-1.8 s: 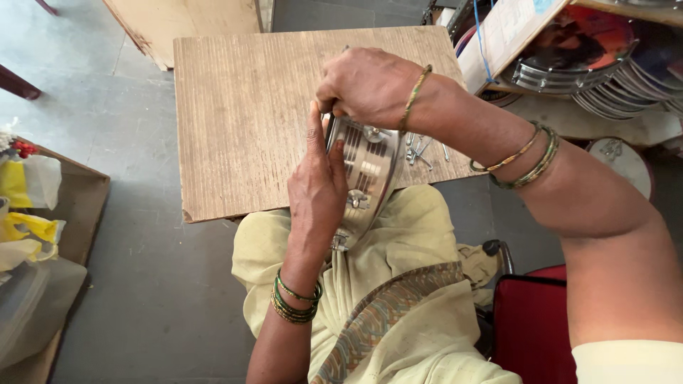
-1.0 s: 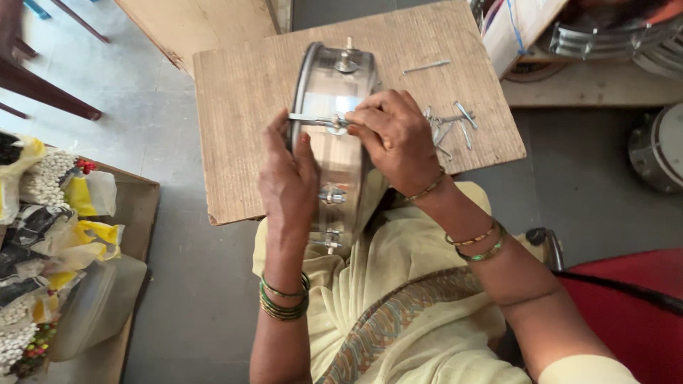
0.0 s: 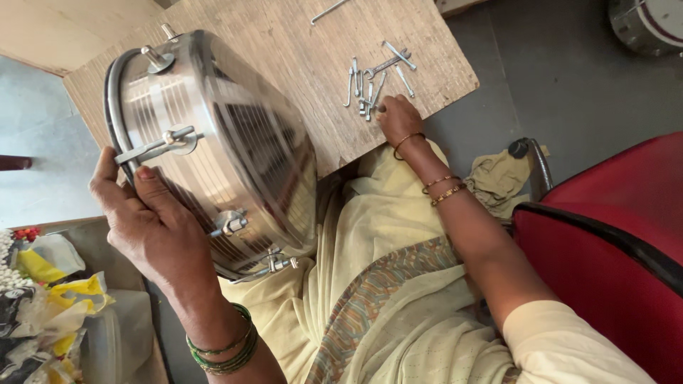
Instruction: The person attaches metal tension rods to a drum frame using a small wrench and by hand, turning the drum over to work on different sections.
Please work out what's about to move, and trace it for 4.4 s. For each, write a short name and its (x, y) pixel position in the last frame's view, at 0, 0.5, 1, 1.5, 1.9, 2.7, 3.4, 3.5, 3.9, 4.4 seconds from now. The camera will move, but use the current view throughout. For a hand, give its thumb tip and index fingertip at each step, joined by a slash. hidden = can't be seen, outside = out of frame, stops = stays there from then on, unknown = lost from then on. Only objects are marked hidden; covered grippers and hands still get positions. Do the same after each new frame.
steel conical drum: (211, 155) (215, 164) (203, 184) (189, 198) (191, 196) (205, 201) (209, 193) stops
hooked metal tension rod: (158, 146) (159, 149) (154, 164) (158, 178) (160, 175) (167, 181) (171, 176) (169, 178) (168, 179) (173, 176)
small metal nut: (381, 109) (342, 115) (246, 131) (192, 161) (188, 163) (194, 172) (195, 169) (191, 175) (192, 173) (196, 169)
left hand: (138, 175)/(112, 156) (146, 173)/(115, 154) (138, 189)/(98, 171) (148, 201)/(106, 187) (152, 199)/(106, 187) (163, 204)/(116, 193) (168, 200)/(123, 189) (164, 202)/(117, 191) (167, 201)/(119, 191) (170, 200)/(125, 190)
right hand: (379, 117)/(382, 112) (359, 115)/(361, 110) (250, 137)/(244, 119) (192, 164)/(180, 151) (186, 169)/(178, 153) (182, 174)/(193, 157) (180, 172)/(195, 153) (178, 185)/(193, 160) (177, 179)/(196, 156) (182, 173)/(196, 153)

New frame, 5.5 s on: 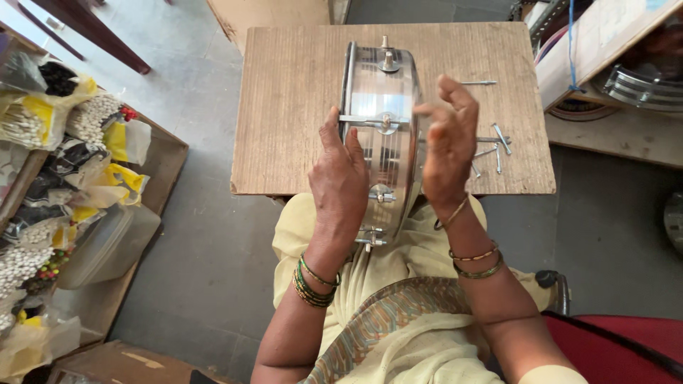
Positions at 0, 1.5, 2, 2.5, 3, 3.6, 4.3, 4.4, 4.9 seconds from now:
hooked metal tension rod: (370, 121) (372, 123) (371, 127) (375, 125) stops
left hand: (354, 131)/(331, 107) (353, 136)/(332, 110) (354, 140)/(332, 113) (358, 138)/(337, 111) (362, 138)/(340, 109) (364, 134)/(345, 104) (361, 140)/(353, 112) (361, 142)/(355, 113) (359, 144)/(362, 115)
right hand: (441, 123)/(415, 109) (436, 142)/(407, 120) (392, 139)/(398, 128) (404, 125)/(407, 122) (400, 135)/(411, 122) (401, 125)/(407, 125) (404, 126)/(409, 121) (406, 120)/(412, 116) (400, 132)/(406, 120)

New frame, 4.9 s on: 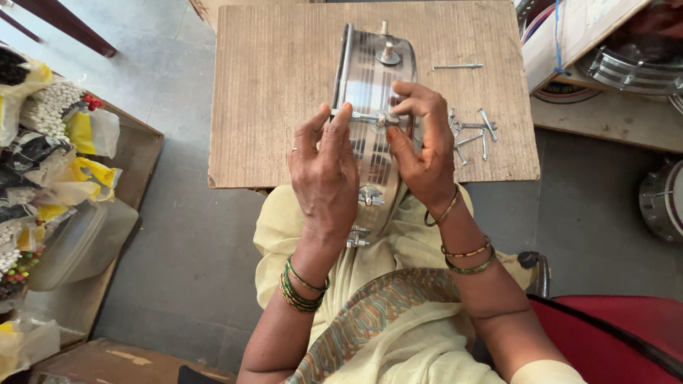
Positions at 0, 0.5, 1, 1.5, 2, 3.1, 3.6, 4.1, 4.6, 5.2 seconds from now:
hooked metal tension rod: (365, 116) (360, 116) (360, 116) (362, 119) (352, 119) (346, 122) (347, 121) (355, 121) (365, 120) (350, 121)
small metal nut: (393, 119) (387, 117) (385, 116) (389, 121) (384, 122) (385, 123) (385, 123) (390, 122) (392, 124) (379, 123)
left hand: (343, 136)/(346, 105) (336, 148)/(350, 105) (337, 150)/(355, 105) (340, 156)/(357, 108) (339, 154)/(352, 110) (343, 159)/(355, 110) (345, 158)/(355, 109) (347, 159)/(359, 109) (346, 163)/(358, 112) (334, 158)/(347, 111)
right hand: (388, 123)/(394, 109) (384, 120)/(388, 110) (380, 109)/(386, 107) (379, 127)/(392, 109) (383, 124)/(386, 113) (380, 123)/(387, 114) (381, 128)/(388, 117) (380, 131)/(396, 115) (386, 133)/(398, 114) (371, 130)/(379, 114)

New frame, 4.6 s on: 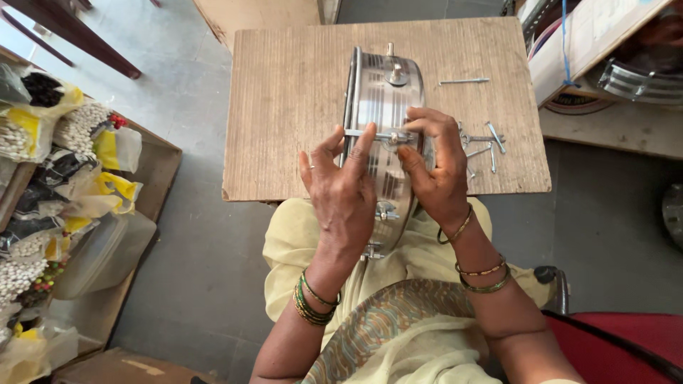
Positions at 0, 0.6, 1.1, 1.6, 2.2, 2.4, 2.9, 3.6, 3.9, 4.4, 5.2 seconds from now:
steel conical drum: (384, 151) (378, 154) (382, 151) (378, 152) (378, 151) (377, 149) (377, 141) (377, 147) (369, 159) (345, 156) (311, 198)
hooked metal tension rod: (379, 134) (372, 132) (377, 131) (366, 126) (363, 130) (361, 118) (353, 108) (351, 113) (281, 247) stops
small metal nut: (404, 138) (392, 136) (396, 135) (391, 131) (393, 132) (393, 123) (380, 202) stops
left hand: (360, 175)/(371, 126) (347, 169)/(360, 125) (351, 167)/(364, 124) (347, 160)/(360, 116) (345, 162)/(359, 119) (344, 151)/(356, 108) (342, 142)/(350, 97) (343, 141)/(348, 101) (312, 127)/(292, 96) (303, 112)/(304, 110) (242, 227)/(236, 207)
right hand: (399, 146)/(410, 128) (384, 143)/(392, 128) (384, 141)/(394, 124) (388, 129)/(392, 122) (387, 133)/(390, 122) (384, 135)/(393, 111) (379, 195)/(386, 185) (376, 196)/(382, 188) (358, 235)/(363, 228) (415, 204)/(413, 194) (392, 196)/(369, 194)

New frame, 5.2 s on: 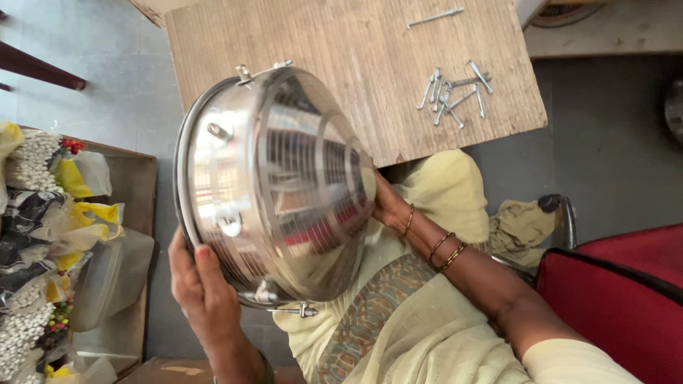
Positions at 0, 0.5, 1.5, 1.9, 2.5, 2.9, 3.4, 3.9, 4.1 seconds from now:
steel conical drum: (275, 187) (276, 151) (307, 97) (307, 92) (302, 97) (304, 109) (305, 126) (315, 122) (312, 129)
hooked metal tension rod: (452, 114) (452, 114) (452, 114) (460, 110) (451, 101) (459, 95) (339, 112) (290, 130) (296, 126)
left hand: (199, 245)/(190, 223) (249, 251)/(226, 237) (271, 152)/(242, 133) (270, 152)/(240, 134) (262, 158)/(233, 139) (275, 148)/(244, 118) (279, 141)/(237, 114) (298, 137)/(262, 106) (304, 139)/(264, 109)
right hand: (365, 159)/(342, 163) (354, 97)/(328, 110) (465, 132)/(472, 124) (462, 129)/(470, 123) (446, 99)/(461, 111) (461, 91)/(459, 95) (370, 99)/(358, 84) (317, 100)/(320, 100) (295, 117)/(298, 117)

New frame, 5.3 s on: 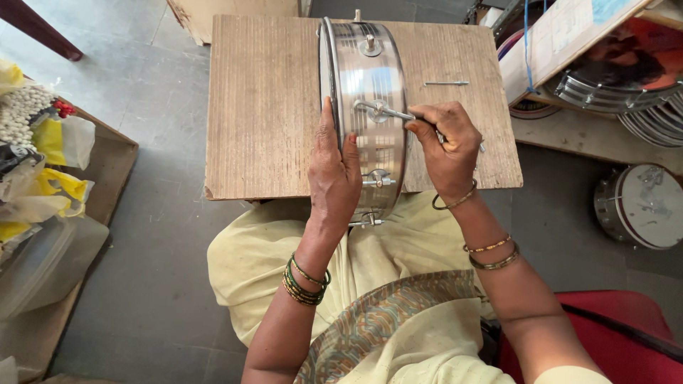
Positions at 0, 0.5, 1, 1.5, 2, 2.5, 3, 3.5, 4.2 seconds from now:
steel conical drum: (365, 123) (364, 123) (365, 121) (357, 119) (358, 115) (358, 118) (353, 116) (354, 113) (358, 119)
hooked metal tension rod: (384, 110) (354, 112) (368, 109) (353, 110) stops
left hand: (351, 136)/(324, 101) (353, 138)/(326, 105) (352, 138)/(327, 101) (335, 129)/(307, 94) (336, 126)/(309, 90) (337, 125)/(311, 96) (332, 128)/(305, 94) (332, 127)/(305, 94) (338, 124)/(308, 90)
right hand: (405, 124)/(413, 109) (383, 113)/(393, 99) (386, 119)/(402, 96) (379, 116)/(386, 100) (384, 101)/(383, 96) (389, 63)/(399, 31) (387, 96)/(385, 76) (378, 110)/(378, 99) (374, 105)/(379, 98)

